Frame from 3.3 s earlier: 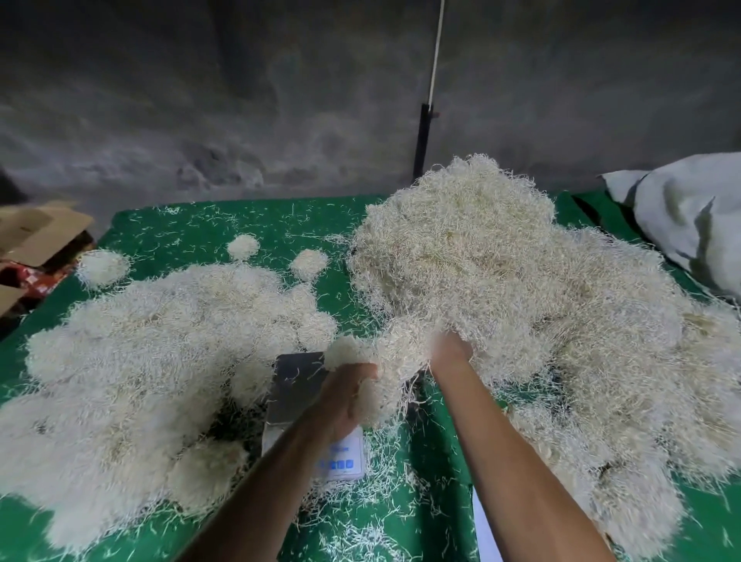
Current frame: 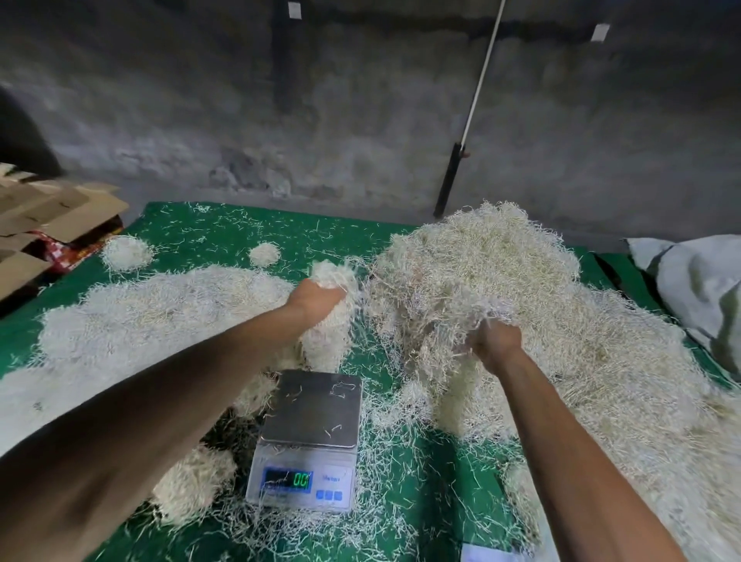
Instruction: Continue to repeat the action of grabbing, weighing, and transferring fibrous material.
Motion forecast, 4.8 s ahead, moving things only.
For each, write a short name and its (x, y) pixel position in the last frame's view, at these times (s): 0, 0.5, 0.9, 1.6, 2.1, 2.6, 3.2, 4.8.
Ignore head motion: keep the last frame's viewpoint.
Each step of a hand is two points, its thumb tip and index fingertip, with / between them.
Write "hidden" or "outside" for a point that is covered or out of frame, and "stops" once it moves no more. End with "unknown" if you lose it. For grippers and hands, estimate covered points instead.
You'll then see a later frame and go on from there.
clump of pale shredded fibers: (329, 311) (342, 336) (325, 371) (315, 383) (317, 395) (317, 395) (317, 395) (356, 396)
left hand: (345, 292)/(326, 301) (344, 322)/(348, 321) (280, 377)/(276, 373) (280, 381)/(274, 393) (236, 436)/(252, 437) outside outside (365, 351)/(342, 343)
right hand: (481, 330)/(477, 333) (347, 308)/(360, 288) (359, 361)/(364, 357) (336, 394)/(347, 368) (371, 419)/(372, 414) outside/(334, 556) outside (377, 344)/(375, 359)

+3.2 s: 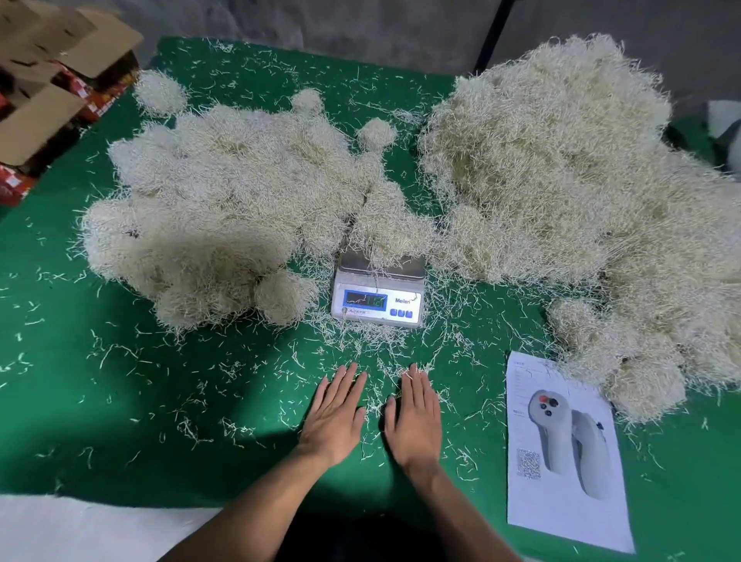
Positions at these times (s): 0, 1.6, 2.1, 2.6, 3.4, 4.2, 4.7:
clump of pale shredded fibers: (391, 235) (438, 226) (380, 218) (404, 234) (399, 240) (385, 233) (361, 227)
left hand: (361, 404)/(360, 368) (456, 180)/(422, 180) (376, 189)/(378, 200) (368, 205)/(373, 238) (387, 346)/(381, 302) (348, 262)/(377, 278) (357, 232)/(374, 236)
right hand: (394, 395)/(408, 370) (459, 181)/(461, 192) (550, 182)/(535, 195) (470, 237)/(454, 249) (385, 305)/(357, 302) (381, 223)/(417, 209) (341, 208)/(346, 217)

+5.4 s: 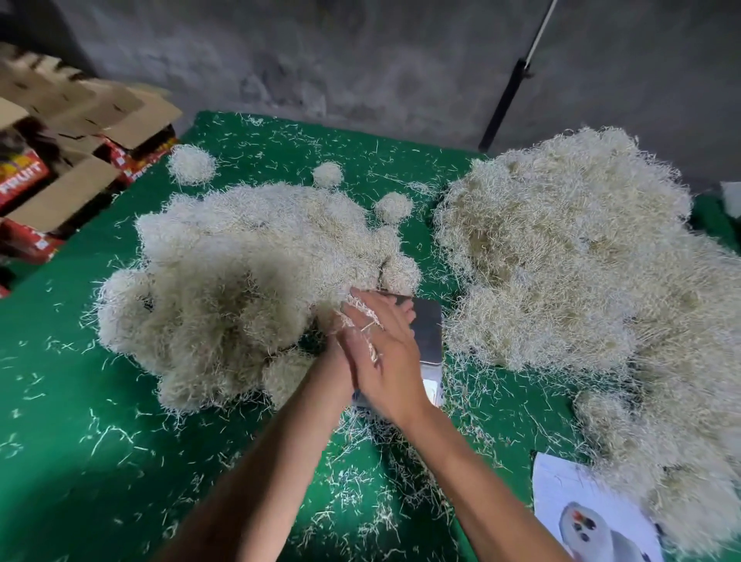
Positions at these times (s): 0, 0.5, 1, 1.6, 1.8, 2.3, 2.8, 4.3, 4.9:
clump of pale shredded fibers: (362, 324) (366, 332) (337, 240) hidden hidden hidden hidden hidden hidden
clump of pale shredded fibers: hidden hidden hidden hidden hidden (506, 307) (495, 335) (545, 175) (542, 223)
left hand: (357, 313)/(384, 312) (366, 321)/(401, 330) (325, 284)/(341, 285) (430, 322)/(435, 319) (464, 335)/(465, 326) (516, 313)/(510, 304) (510, 322)/(505, 332) (617, 144)/(552, 138) (599, 195)/(568, 191)
right hand: (348, 329)/(342, 305) (361, 318)/(354, 301) (386, 204)/(363, 216) (478, 303)/(419, 278) (520, 313)/(460, 282) (542, 291)/(519, 290) (518, 335)/(505, 328) (683, 196)/(643, 200) (582, 222)/(582, 219)

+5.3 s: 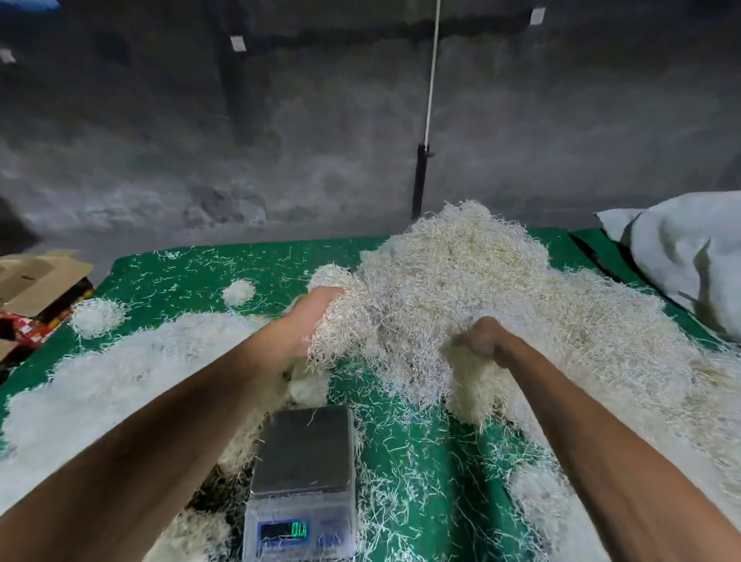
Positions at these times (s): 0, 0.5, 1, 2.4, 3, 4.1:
clump of pale shredded fibers: (339, 315) (350, 342) (313, 389) (304, 451) (304, 451) (297, 413)
left hand: (345, 290)/(327, 297) (323, 312)/(345, 328) (262, 384)/(247, 381) outside outside (299, 459)/(279, 416)
right hand: (455, 342)/(468, 350) (359, 297)/(379, 310) (361, 353)/(374, 344) outside outside (272, 415)/(305, 384)

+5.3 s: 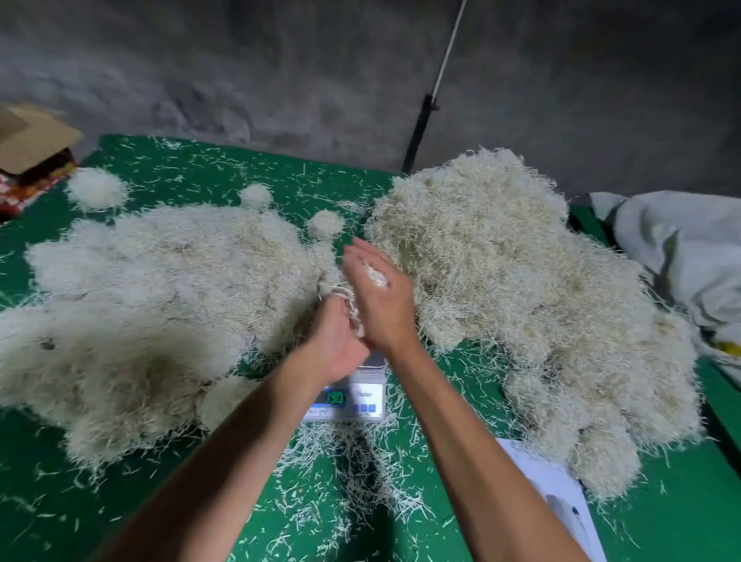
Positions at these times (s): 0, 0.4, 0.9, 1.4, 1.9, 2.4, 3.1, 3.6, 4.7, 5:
clump of pale shredded fibers: hidden hidden (298, 324) (259, 247) hidden hidden hidden hidden hidden hidden
clump of pale shredded fibers: hidden hidden hidden hidden hidden (446, 327) (470, 359) (436, 377) (449, 359) (437, 348)

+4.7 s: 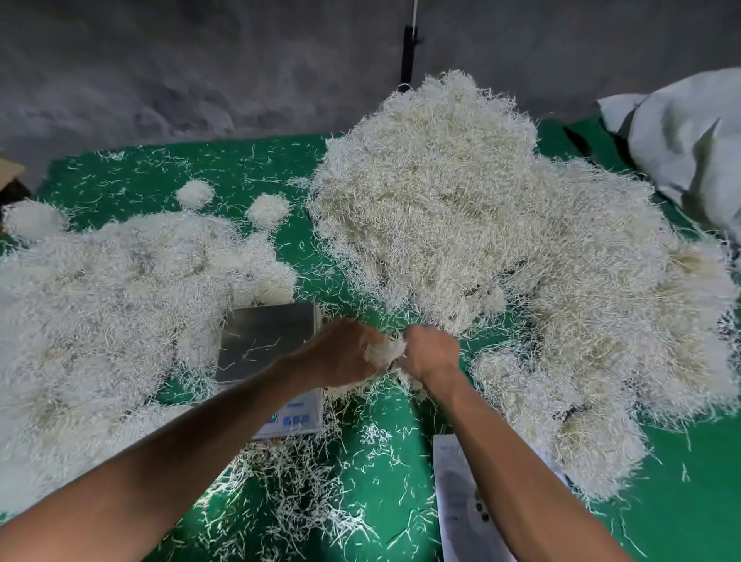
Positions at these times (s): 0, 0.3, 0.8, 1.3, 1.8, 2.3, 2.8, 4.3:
clump of pale shredded fibers: (384, 353) (359, 345) (270, 351) (250, 352) (178, 415) (204, 354) (213, 351) (249, 325)
left hand: (379, 364)/(381, 343) (376, 329)/(366, 326) (271, 327)/(269, 336) (239, 350)/(229, 353) (167, 414)/(181, 425) (173, 445)/(182, 447) (211, 455)/(258, 445) (255, 320)/(224, 307)
right hand: (409, 356)/(411, 346) (411, 322)/(407, 318) (419, 305)/(424, 307) (305, 321)/(321, 299) (171, 369)/(218, 362) (226, 321)/(259, 314) (199, 460)/(209, 453) (285, 343)/(290, 331)

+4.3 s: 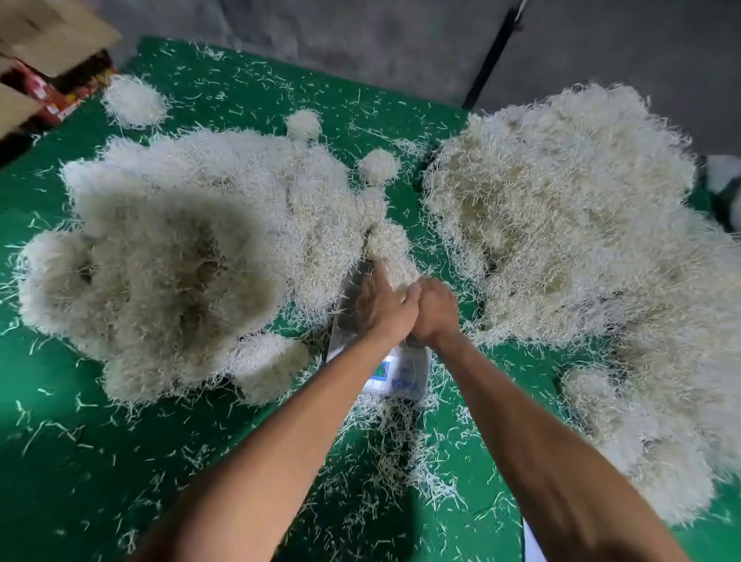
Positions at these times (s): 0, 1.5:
clump of pale shredded fibers: (402, 284) (479, 289)
left hand: (414, 282)/(374, 259) (478, 239)/(436, 242)
right hand: (409, 308)/(413, 298) (493, 250)/(475, 245)

